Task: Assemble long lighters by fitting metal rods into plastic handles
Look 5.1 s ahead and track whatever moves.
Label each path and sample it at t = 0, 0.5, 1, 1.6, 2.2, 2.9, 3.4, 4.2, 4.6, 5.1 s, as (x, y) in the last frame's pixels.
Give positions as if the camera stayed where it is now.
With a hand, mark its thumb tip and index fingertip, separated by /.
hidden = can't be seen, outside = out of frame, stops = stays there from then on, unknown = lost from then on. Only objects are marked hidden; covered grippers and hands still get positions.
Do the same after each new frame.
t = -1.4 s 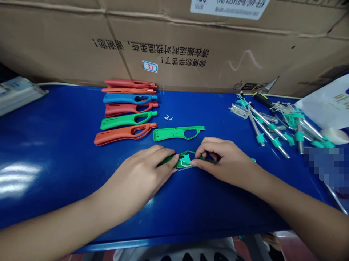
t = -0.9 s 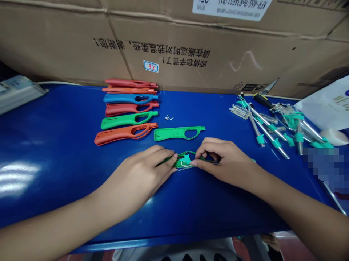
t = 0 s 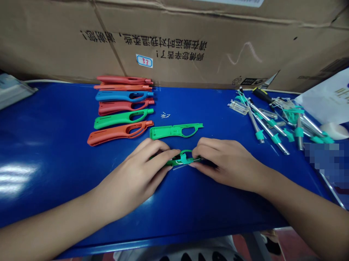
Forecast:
small clear cylindrical lighter component: hidden hidden hidden hidden hidden hidden hidden hidden (214, 121) (170, 156)
left hand: (169, 165)/(183, 153) (173, 169)/(186, 155) (176, 165)/(190, 158) (175, 163)/(190, 158) (172, 163)/(185, 154) (173, 176)/(185, 170) (171, 175)/(185, 169) (170, 174)/(185, 169) (172, 167)/(184, 161) (180, 166)/(182, 174)
right hand: (192, 163)/(196, 161) (188, 167)/(196, 159) (188, 168)/(195, 162) (185, 172)/(194, 162) (193, 160)/(195, 157) (198, 172)/(192, 170) (208, 139)/(209, 141) (234, 116)/(239, 109) (216, 125)/(219, 127) (176, 164)/(177, 161)

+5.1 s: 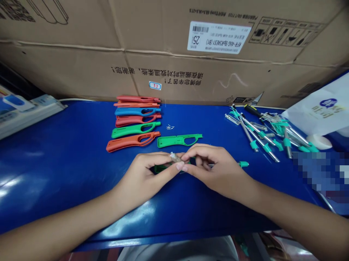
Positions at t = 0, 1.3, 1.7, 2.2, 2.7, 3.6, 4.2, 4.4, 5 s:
small clear cylindrical lighter component: (177, 159) (169, 162) (170, 162) (170, 162) (170, 163) (170, 164) stops
left hand: (185, 166)/(186, 174) (180, 160)/(181, 163) (179, 161)/(182, 164) (180, 161)/(183, 165) (181, 162)/(183, 164) (181, 163)/(183, 166) (182, 164)/(184, 166) (183, 165)/(184, 167) (183, 165)/(184, 169)
right hand: (181, 166)/(181, 164) (189, 164)/(190, 166) (188, 163)/(187, 166) (188, 164)/(189, 166) (188, 163)/(189, 167) (188, 164)/(189, 167) (189, 165)/(188, 169) stops

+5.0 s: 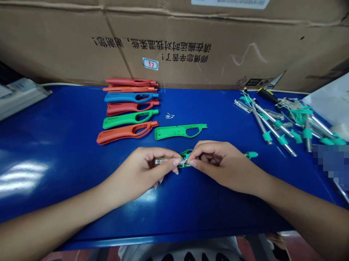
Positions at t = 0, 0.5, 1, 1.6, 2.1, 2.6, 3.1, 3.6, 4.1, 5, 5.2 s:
left hand: (183, 161)/(185, 165) (182, 162)/(184, 166) (182, 162)/(184, 162) (181, 161)/(185, 162) (182, 161)/(185, 163) (183, 161)/(185, 162) (176, 161)/(181, 155) (175, 163)/(176, 159) (171, 163)/(176, 161) (171, 166)/(185, 162) (172, 163)/(186, 160)
right hand: (189, 161)/(189, 166) (189, 162)/(188, 168) (190, 161)/(187, 166) (190, 161)/(186, 166) (189, 161)/(186, 166) (191, 163)/(188, 166) (194, 165)/(185, 153) (197, 163)/(187, 151) (197, 163)/(188, 151) (202, 158)/(190, 152) (203, 158)/(190, 152)

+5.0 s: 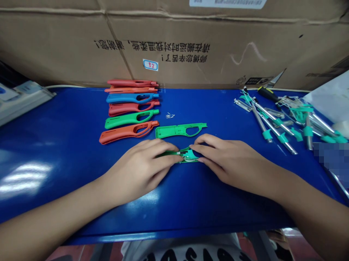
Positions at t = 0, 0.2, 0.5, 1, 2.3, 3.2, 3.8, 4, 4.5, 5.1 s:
left hand: (172, 164)/(186, 160) (173, 162)/(187, 159) (173, 163)/(180, 158) (172, 163)/(178, 158) (175, 166)/(181, 158) (175, 169)/(188, 163) (176, 169)/(188, 162) (177, 168)/(189, 163) (179, 170)/(186, 162) (166, 162)/(168, 158)
right hand: (203, 157)/(191, 151) (203, 157)/(191, 151) (197, 165)/(183, 153) (197, 177)/(179, 158) (208, 155)/(192, 146) (203, 160)/(198, 153) (206, 159)/(204, 153) (205, 160)/(204, 155) (210, 155)/(206, 153) (214, 154)/(218, 156)

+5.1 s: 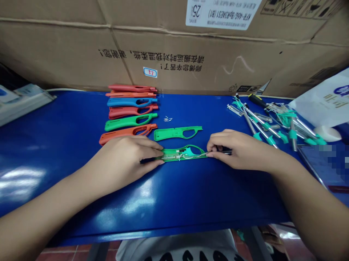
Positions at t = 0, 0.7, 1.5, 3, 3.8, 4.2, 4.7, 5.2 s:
green plastic handle cover half: (177, 133) (186, 134) (187, 145) (183, 151) stops
left hand: (164, 162)/(166, 158) (165, 160)/(168, 157) (170, 158)/(173, 142) (170, 162)/(174, 150) (170, 163)/(175, 152) (170, 159)/(175, 148) stops
right hand: (208, 154)/(212, 157) (207, 139)/(204, 139) (199, 149)/(192, 136) (195, 157)/(189, 143) stops

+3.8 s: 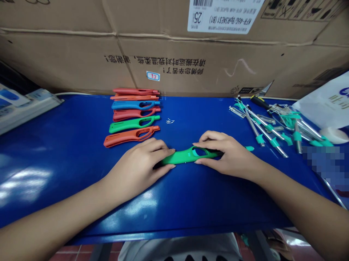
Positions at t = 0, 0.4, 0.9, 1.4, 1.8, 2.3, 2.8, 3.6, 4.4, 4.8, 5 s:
green lighter body with teal trigger and metal rod: (191, 158) (191, 155) (190, 156) (191, 156) (191, 157) (195, 152) (192, 147) (193, 156) (192, 159) (190, 161) (189, 169)
green plastic handle cover half: (187, 155) (186, 152) (186, 152) (186, 152) (186, 154) (190, 150) (187, 144) (188, 154) (186, 158) (185, 159) (183, 168)
left hand: (173, 165)/(177, 154) (173, 160)/(177, 149) (172, 160)/(177, 150) (173, 160)/(177, 149) (172, 161)/(178, 151) (176, 158)/(180, 151) (169, 149)/(175, 139) (178, 150)/(182, 150) (178, 170)/(185, 157) (178, 169)/(185, 158) (183, 176)/(188, 168)
right hand: (197, 160)/(191, 148) (196, 158)/(192, 146) (195, 159)/(191, 146) (196, 159)/(191, 147) (195, 160)/(192, 152) (198, 155)/(196, 149) (202, 151)/(202, 144) (199, 165)/(189, 149) (204, 161)/(196, 157) (196, 165)/(188, 156) (189, 178)/(188, 170)

